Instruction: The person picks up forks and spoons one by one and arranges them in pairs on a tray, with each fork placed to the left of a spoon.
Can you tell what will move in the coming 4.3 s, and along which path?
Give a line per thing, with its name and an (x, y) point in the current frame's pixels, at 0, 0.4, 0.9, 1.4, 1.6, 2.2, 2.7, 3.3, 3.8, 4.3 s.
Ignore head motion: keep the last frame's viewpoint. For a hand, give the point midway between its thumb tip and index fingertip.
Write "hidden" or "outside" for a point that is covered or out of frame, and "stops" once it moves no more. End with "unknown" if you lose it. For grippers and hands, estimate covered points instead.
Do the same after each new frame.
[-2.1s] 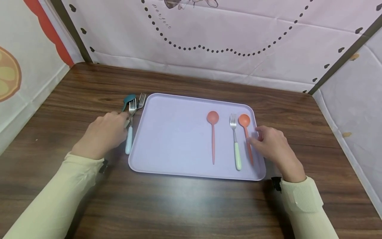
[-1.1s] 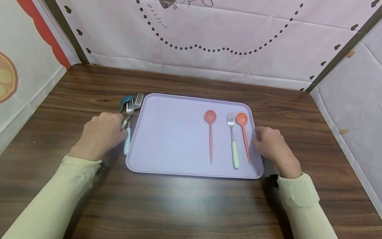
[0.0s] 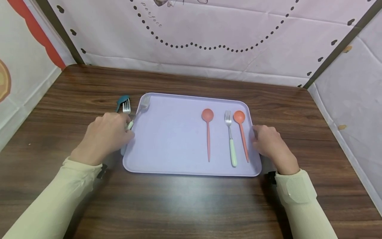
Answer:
fork with pale green handle: (132, 123) (137, 123) (143, 125) (148, 126) (150, 127) (156, 129) (159, 129) (164, 132) (167, 134) (170, 135)
left hand: (121, 129) (126, 131) (131, 131) (136, 132) (137, 133) (143, 135) (146, 136) (151, 140) (152, 140) (156, 142)

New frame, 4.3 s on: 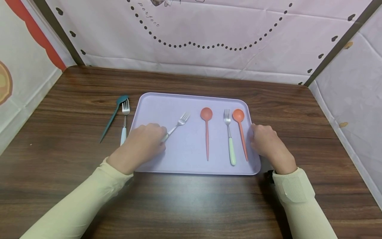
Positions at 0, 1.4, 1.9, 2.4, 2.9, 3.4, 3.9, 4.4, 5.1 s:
fork with pale green handle: (168, 135) (176, 134) (178, 133) (179, 132) (180, 133) (186, 133) (190, 134) (192, 134) (193, 133)
left hand: (155, 141) (162, 139) (167, 138) (163, 135) (169, 138) (177, 144) (181, 146) (183, 148) (184, 148)

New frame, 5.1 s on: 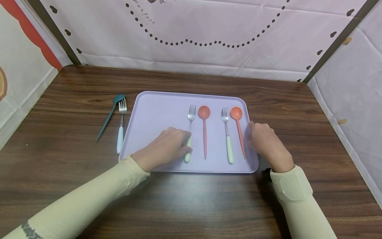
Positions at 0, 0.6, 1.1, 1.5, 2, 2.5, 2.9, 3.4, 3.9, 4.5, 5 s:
left hand: (182, 147) (182, 147) (176, 136) (169, 133) (163, 131) (158, 128) (153, 127) (147, 126) (142, 124) (137, 123) (129, 123)

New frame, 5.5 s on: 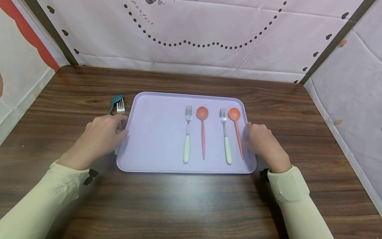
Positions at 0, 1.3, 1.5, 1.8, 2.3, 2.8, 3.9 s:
fork with light blue handle: (119, 126) (116, 129) (116, 129) (118, 128) (120, 128) (124, 128) (133, 129)
left hand: (120, 125) (110, 133) (110, 133) (111, 133) (112, 132) (116, 132) (125, 133)

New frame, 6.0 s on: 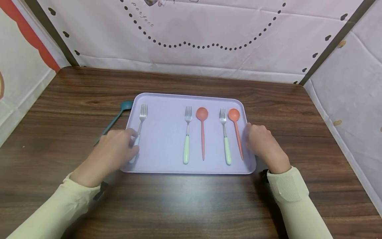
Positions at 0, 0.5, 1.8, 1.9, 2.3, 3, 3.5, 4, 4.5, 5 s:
left hand: (130, 141) (131, 141) (116, 128) (116, 128) (113, 126) (108, 126) (106, 128) (106, 129) (104, 131) (103, 136)

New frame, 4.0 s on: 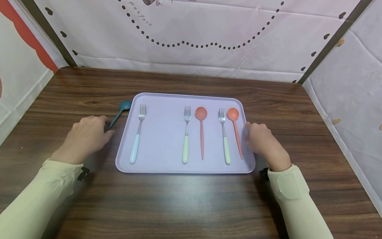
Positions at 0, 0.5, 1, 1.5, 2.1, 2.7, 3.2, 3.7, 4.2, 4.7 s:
dark teal spoon: (112, 122) (114, 123) (112, 122) (114, 122) (116, 124) (120, 122) (130, 126) (139, 130) (148, 132) hidden
left hand: (104, 129) (103, 131) (102, 136) (104, 133) (106, 128) (111, 125) (120, 129) (130, 133) (139, 140) unknown

